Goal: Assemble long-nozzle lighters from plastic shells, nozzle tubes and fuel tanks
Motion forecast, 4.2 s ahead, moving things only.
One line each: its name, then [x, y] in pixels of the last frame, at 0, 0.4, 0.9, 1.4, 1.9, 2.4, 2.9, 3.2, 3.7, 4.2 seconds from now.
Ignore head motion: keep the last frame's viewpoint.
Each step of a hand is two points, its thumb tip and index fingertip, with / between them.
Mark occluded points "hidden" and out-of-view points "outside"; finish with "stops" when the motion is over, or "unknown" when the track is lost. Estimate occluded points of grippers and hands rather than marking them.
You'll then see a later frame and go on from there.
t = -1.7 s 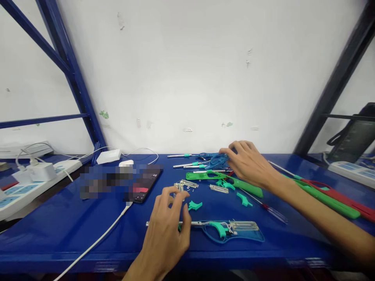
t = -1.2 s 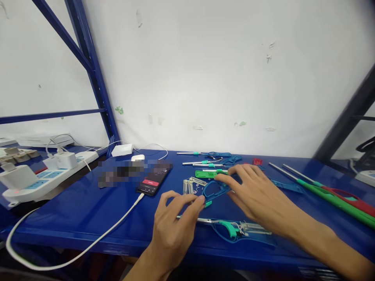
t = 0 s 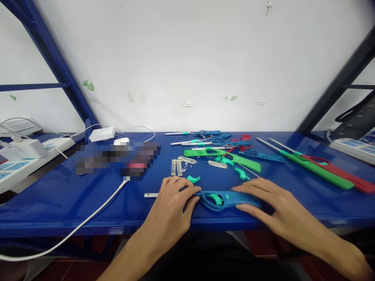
blue plastic shell half: [230, 199] [229, 199] [229, 199] [230, 199] [228, 198] [230, 200] [228, 204] [227, 205] [225, 206] [223, 206]
left hand: [196, 194]/[204, 191] [194, 194]/[203, 191] [195, 194]/[203, 191] [196, 195]/[205, 192] [194, 197]/[205, 189] [207, 203]/[205, 194] [197, 202]/[208, 191] [203, 204]/[212, 193] [202, 203]/[208, 199] [201, 206]/[212, 194]
right hand: [240, 205]/[231, 192] [239, 203]/[231, 190] [239, 205]/[231, 191] [241, 205]/[233, 189] [246, 206]/[231, 187] [244, 206]/[236, 190] [241, 209]/[233, 197] [238, 211]/[231, 200] [236, 212]/[228, 199] [236, 210]/[227, 200]

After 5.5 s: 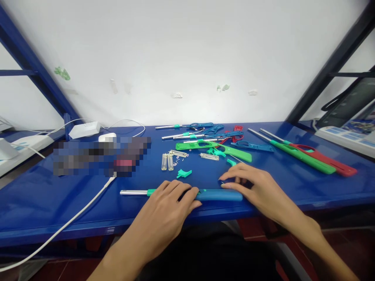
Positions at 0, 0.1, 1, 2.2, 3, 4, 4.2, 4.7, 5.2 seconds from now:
blue long-nozzle lighter body: [187, 194] [187, 193] [176, 194] [176, 196] [173, 196] stops
left hand: [197, 204]/[200, 192] [197, 202]/[199, 190] [174, 185]/[187, 177] [207, 196]/[213, 183] stops
right hand: [224, 184]/[220, 182] [222, 182]/[222, 183] [228, 175]/[228, 174] [236, 189]/[220, 186] [227, 184]/[218, 182] [228, 185]/[219, 184] [229, 186]/[219, 184] [232, 184]/[229, 177] [229, 182]/[230, 187]

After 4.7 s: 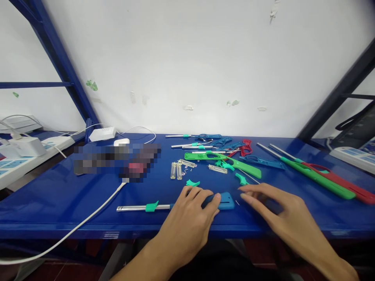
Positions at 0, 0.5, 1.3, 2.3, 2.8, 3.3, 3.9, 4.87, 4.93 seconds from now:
right hand: [241, 199]/[238, 191] [238, 197]/[239, 202] [228, 193]/[229, 198] [238, 208]/[227, 201] [239, 206]/[227, 201] [232, 197]/[229, 199] [226, 193]/[226, 198] [243, 171]/[234, 167] [238, 164]/[230, 161]

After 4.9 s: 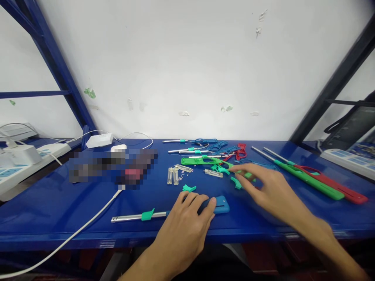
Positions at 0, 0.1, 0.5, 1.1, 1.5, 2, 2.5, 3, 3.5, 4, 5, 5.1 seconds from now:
screwdriver with red and clear handle: [252, 188] [252, 188] [252, 188] [278, 190] [257, 187] [248, 185] [245, 186] [246, 179] [247, 177] [244, 184] [251, 208] [248, 200]
right hand: [237, 175]/[229, 171] [232, 168]/[225, 166] [244, 152]/[247, 155] [281, 190]/[280, 187] [259, 174]/[258, 181] [251, 172]/[251, 178] [249, 174]/[249, 179] [246, 165]/[248, 173] [250, 163]/[248, 170] [250, 172]/[247, 177] [261, 213]/[257, 219] [263, 198]/[256, 204]

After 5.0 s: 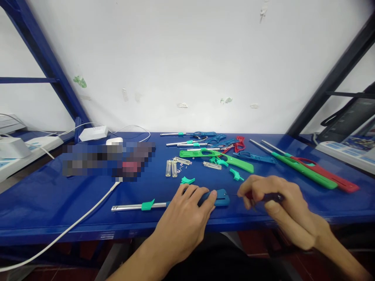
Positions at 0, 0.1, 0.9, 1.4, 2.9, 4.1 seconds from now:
screwdriver with red and clear handle: [258, 195] [255, 187] [243, 173] [243, 178] [239, 176] [245, 174]
right hand: [262, 201]/[257, 207] [264, 186]/[256, 193] [238, 174]/[228, 160] [246, 169]/[237, 167] [241, 170]/[237, 165] [239, 171]/[239, 161]

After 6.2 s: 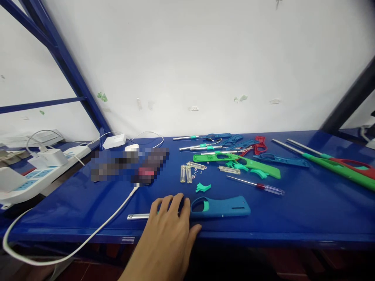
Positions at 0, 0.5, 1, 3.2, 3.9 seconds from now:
blue long-nozzle lighter body: [192, 211] [196, 207] [216, 194] [303, 163] hidden
left hand: [191, 221]/[193, 203] [172, 216]/[192, 212] [195, 209]/[216, 195] [214, 210]/[215, 193] [217, 215]/[225, 223]

